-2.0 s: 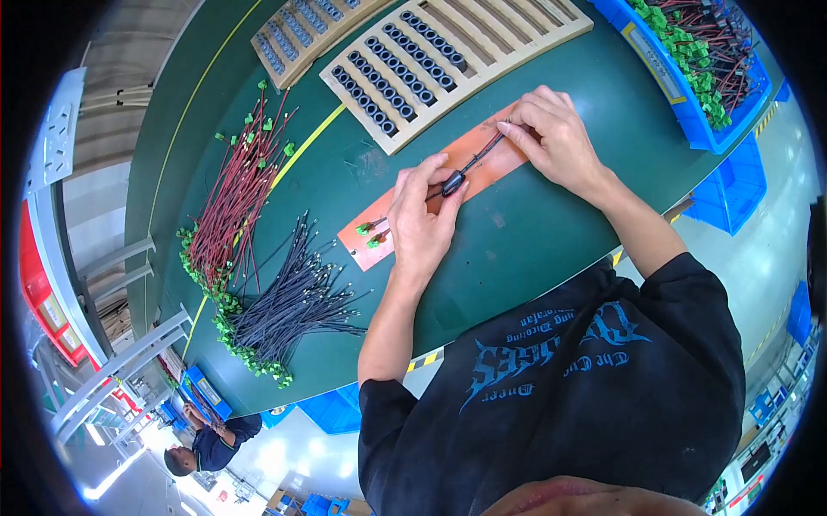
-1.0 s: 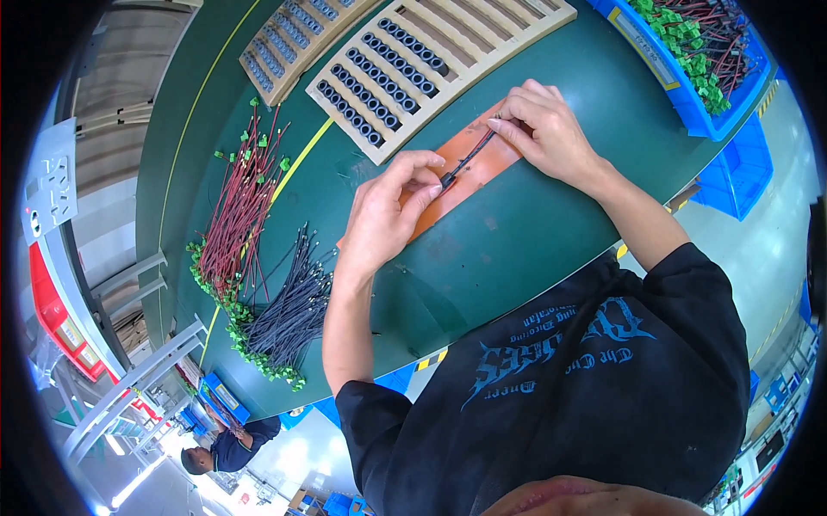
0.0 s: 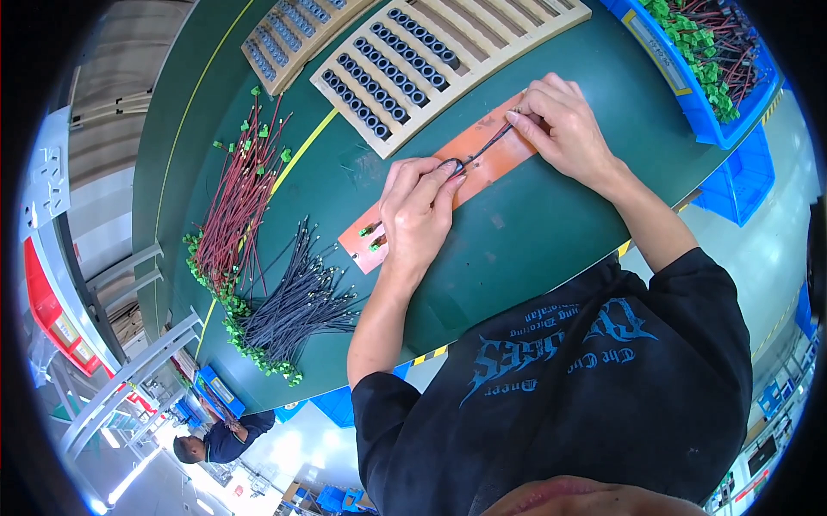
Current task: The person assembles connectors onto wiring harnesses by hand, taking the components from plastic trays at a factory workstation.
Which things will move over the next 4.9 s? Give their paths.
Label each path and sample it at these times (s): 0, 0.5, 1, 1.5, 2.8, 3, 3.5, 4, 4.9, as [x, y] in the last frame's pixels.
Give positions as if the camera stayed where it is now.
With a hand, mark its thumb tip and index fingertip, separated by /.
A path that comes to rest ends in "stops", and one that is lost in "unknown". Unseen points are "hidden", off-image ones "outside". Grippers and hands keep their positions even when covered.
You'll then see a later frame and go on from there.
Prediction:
red and black wire harness with ferrite core: [455, 169] [455, 170] [461, 165] [476, 150] [471, 152] [471, 156] [461, 152] [470, 159] [417, 203]
left hand: [457, 177]/[450, 166] [461, 177]/[432, 163] [468, 169]/[445, 161] [509, 141]/[501, 146] [472, 160]/[464, 139] [471, 166]/[463, 145] [469, 161]/[455, 150] [478, 164]/[461, 165] [426, 208]/[415, 183]
right hand: [514, 117]/[532, 121] [516, 118]/[532, 121] [521, 113]/[539, 118] [523, 108]/[539, 116] [518, 93]/[534, 97] [516, 96]/[532, 101] [519, 93]/[530, 97] [522, 96]/[533, 102] [481, 100]/[461, 97]

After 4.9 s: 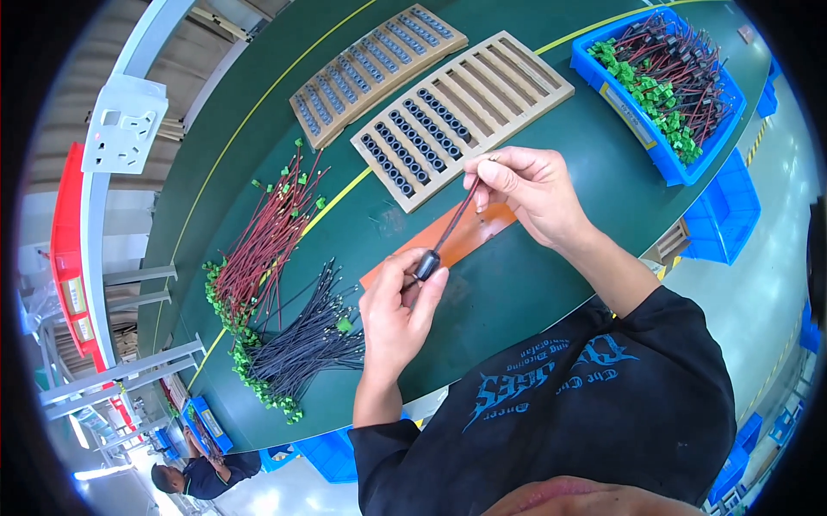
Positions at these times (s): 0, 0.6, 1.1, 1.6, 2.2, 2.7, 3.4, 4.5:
red and black wire harness with ferrite core: [426, 266] [460, 254] [492, 265] [493, 266] [491, 263] [490, 261] hidden hidden
black ferrite core: [467, 137] [467, 137] [467, 137] [467, 137] [467, 137] [467, 137] [467, 137] [453, 113]
left hand: [434, 272]/[425, 249] [450, 246]/[478, 248] [481, 265]/[507, 253] [483, 260]/[504, 250] [473, 249]/[502, 246] [498, 263]/[512, 249] [499, 285]/[494, 270] [224, 311]/[221, 301]
right hand: [486, 169]/[469, 166] [480, 166]/[474, 180] [476, 163]/[464, 171] [475, 178]/[461, 186] [478, 182]/[475, 209] [474, 214]/[471, 226] [707, 47]/[719, 51] [490, 82]/[496, 82]

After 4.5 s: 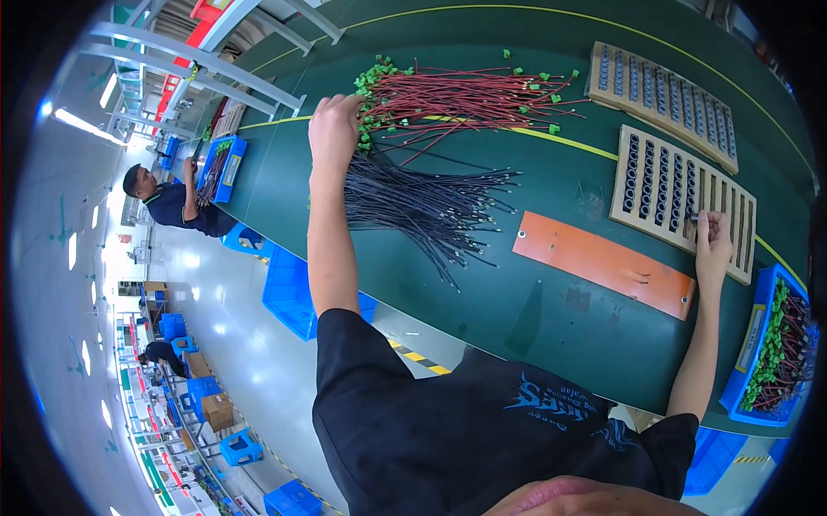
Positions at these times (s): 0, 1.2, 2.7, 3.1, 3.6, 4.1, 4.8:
red and black wire pair with green connectors: hidden hidden [569, 247] [575, 245] [572, 244] [618, 245] [626, 269]
black ferrite core: [694, 218] [716, 218] [683, 271] [693, 267] [672, 274] [704, 284] [601, 264]
left hand: [361, 112]/[367, 103] [271, 1]/outside [609, 268]/[616, 260] [608, 261]/[621, 252] [608, 274]/[619, 263] [598, 243]/[597, 235] [529, 270]/[547, 241]
right hand: [703, 214]/[704, 217] [716, 210]/[713, 205] [654, 268]/[662, 237] [688, 266]/[677, 257] [659, 271]/[662, 240] [701, 275]/[689, 245] [611, 264]/[594, 255]

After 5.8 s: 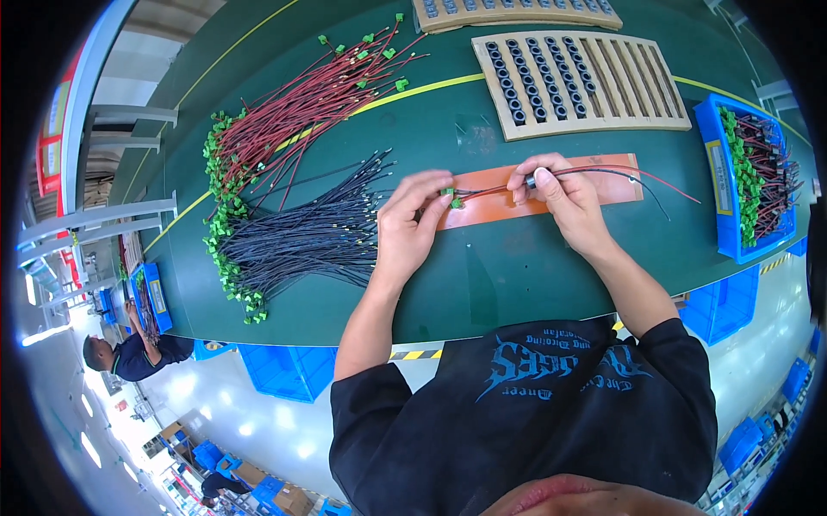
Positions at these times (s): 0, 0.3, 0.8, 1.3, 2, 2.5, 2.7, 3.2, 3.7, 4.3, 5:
red and black wire pair with green connectors: [566, 172] [566, 168] [563, 169] [562, 166] [558, 170] [525, 168] [515, 165] [507, 149] [499, 191] [550, 151] [552, 154]
black ferrite core: [531, 182] [531, 180] [531, 180] [530, 180] [528, 183] [521, 176] [518, 174] [512, 168] [533, 166] [558, 165] [558, 163]
left hand: [450, 200]/[449, 187] [450, 215]/[439, 199] [443, 216]/[444, 202] [441, 213]/[444, 202] [442, 213]/[446, 202] [486, 204]/[507, 190] [486, 174]/[501, 154] [467, 136]/[467, 121] [495, 152]/[497, 140] [517, 153]/[516, 141] [525, 156]/[524, 146]
right hand: [539, 172]/[519, 172] [541, 167]/[519, 168] [539, 168]/[519, 170] [537, 169]/[518, 171] [533, 169]/[517, 178] [497, 185]/[498, 190] [495, 185]/[489, 184] [496, 172]/[496, 181] [519, 194]/[527, 184] [560, 169]/[555, 156] [564, 163]/[571, 157]

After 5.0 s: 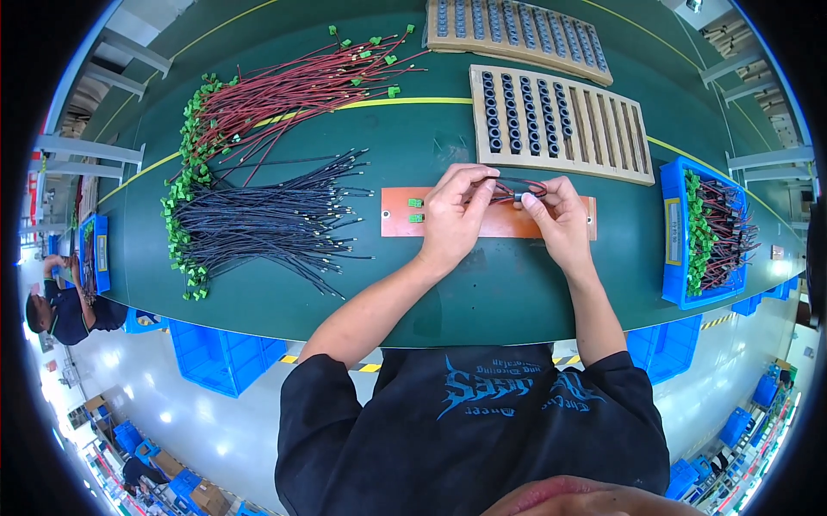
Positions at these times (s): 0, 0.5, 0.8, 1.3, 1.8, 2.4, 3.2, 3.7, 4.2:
red and black wire pair with green connectors: [517, 187] [521, 211] [522, 215] [520, 203] [519, 200] [517, 191] [513, 196] [513, 194] [512, 208]
black ferrite core: [519, 196] [520, 197] [519, 204] [518, 208] [518, 209] [517, 204] [509, 204] [510, 210] [510, 219]
left hand: [491, 184]/[492, 175] [495, 206]/[501, 203] [501, 208]/[504, 207] [500, 213]/[497, 206] [503, 210]/[492, 204] [499, 203]/[490, 198] [500, 211]/[489, 210] [497, 208]/[486, 201] [499, 220]/[498, 207]
right hand: [526, 197]/[533, 193] [527, 196]/[539, 198] [526, 205]/[538, 204] [529, 205]/[542, 205] [529, 205]/[543, 206] [529, 208]/[537, 203] [532, 209]/[530, 179] [535, 209]/[531, 209] [555, 201]/[553, 201]

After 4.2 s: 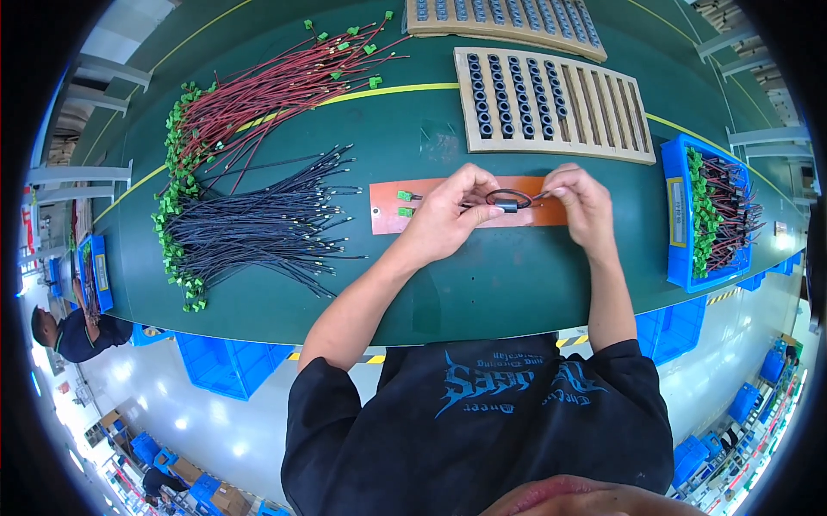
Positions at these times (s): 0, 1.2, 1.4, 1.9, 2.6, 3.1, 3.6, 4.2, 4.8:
red and black wire pair with green connectors: [508, 195] [510, 210] [506, 211] [501, 212] [500, 214] [499, 215] [493, 221] [487, 213] [487, 211]
black ferrite core: [507, 206] hidden hidden hidden hidden hidden [495, 216] [486, 213] [488, 212]
left hand: [495, 208]/[493, 194] [516, 209]/[517, 211] [509, 211]/[511, 213] [506, 209]/[503, 211] [509, 207]/[506, 210] [512, 205]/[506, 210] [485, 229]/[489, 207] [471, 216]/[486, 210] [489, 220]/[493, 202]
right hand: [553, 185]/[551, 185] [534, 196]/[526, 196] [534, 193]/[521, 199] [528, 192]/[517, 203] [530, 191]/[519, 199] [530, 192]/[522, 204] [537, 195]/[534, 207] [536, 195]/[531, 202] [543, 197]/[552, 207]

